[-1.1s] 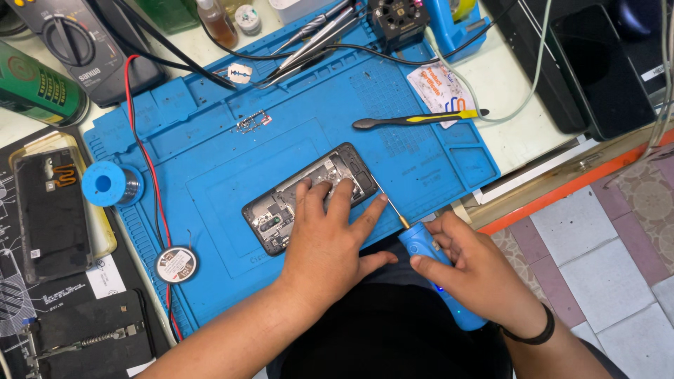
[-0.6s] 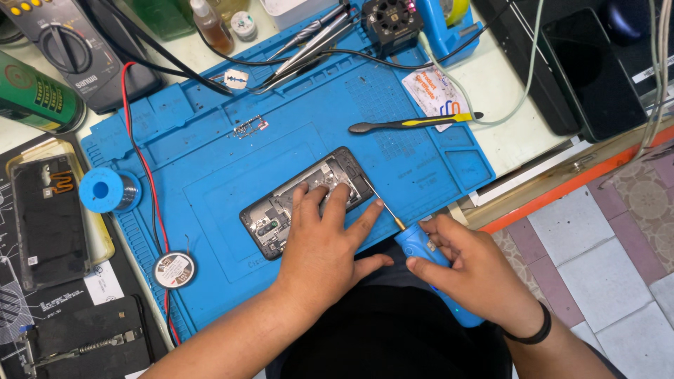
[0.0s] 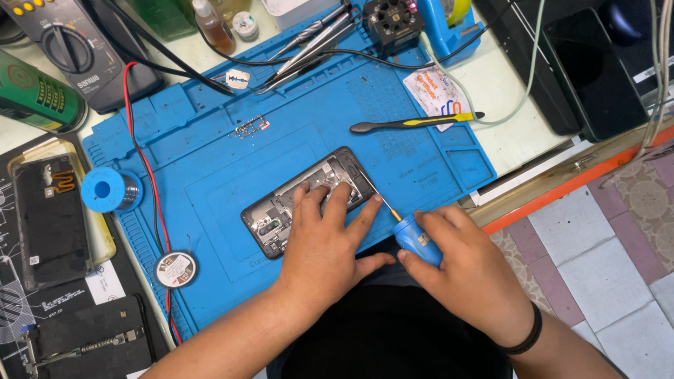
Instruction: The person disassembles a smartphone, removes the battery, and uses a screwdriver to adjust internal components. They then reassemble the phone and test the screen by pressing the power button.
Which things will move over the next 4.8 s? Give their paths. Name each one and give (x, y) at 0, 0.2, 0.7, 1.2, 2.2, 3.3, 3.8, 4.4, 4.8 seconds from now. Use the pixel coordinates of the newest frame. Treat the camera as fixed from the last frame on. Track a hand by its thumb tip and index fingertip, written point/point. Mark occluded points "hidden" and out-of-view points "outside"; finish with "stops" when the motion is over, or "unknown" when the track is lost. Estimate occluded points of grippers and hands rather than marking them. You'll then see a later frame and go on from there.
opened black smartphone: (309, 202) (309, 202) (309, 202) (313, 211) (298, 230) stops
blue electric screwdriver tool: (422, 246) (422, 245) (424, 250) (440, 279) (407, 308) (401, 302) (401, 304) (398, 297) (396, 300)
left hand: (386, 263)/(379, 199) (388, 261)/(377, 196) (378, 250)/(367, 186) (333, 239)/(333, 183) (359, 301)/(369, 244) (360, 301)/(368, 241) stops
right hand: (403, 257)/(416, 217) (405, 254)/(417, 215) (409, 259)/(425, 222) (432, 288)/(429, 257) (398, 317)/(397, 288) (391, 307)/(391, 285) (391, 311)/(391, 286) (388, 302)/(389, 281) (387, 305)/(388, 284)

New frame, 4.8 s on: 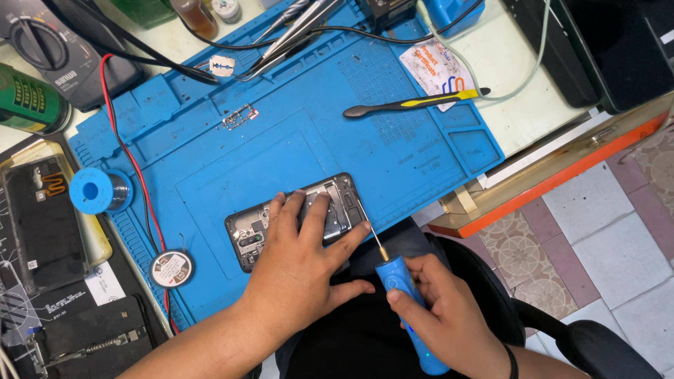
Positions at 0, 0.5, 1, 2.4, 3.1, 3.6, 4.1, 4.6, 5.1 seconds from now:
blue electric screwdriver tool: (401, 288) (400, 288) (406, 293) (402, 276) (436, 304) (425, 344) (429, 343) (425, 333) (403, 303)
left hand: (366, 292)/(368, 226) (365, 292)/(366, 227) (368, 292)/(369, 228) (368, 284)/(366, 217) (340, 302)/(338, 275) (344, 375)/(336, 363) (338, 375)/outside (338, 369)/(331, 364) (343, 317)/(335, 310)
right hand: (391, 294)/(392, 272) (390, 294)/(390, 274) (395, 301)/(394, 277) (390, 280)/(390, 258) (417, 320)/(397, 291) (386, 364)/(404, 357) (385, 367)/(402, 357) (386, 354)/(396, 344) (368, 311)/(375, 306)

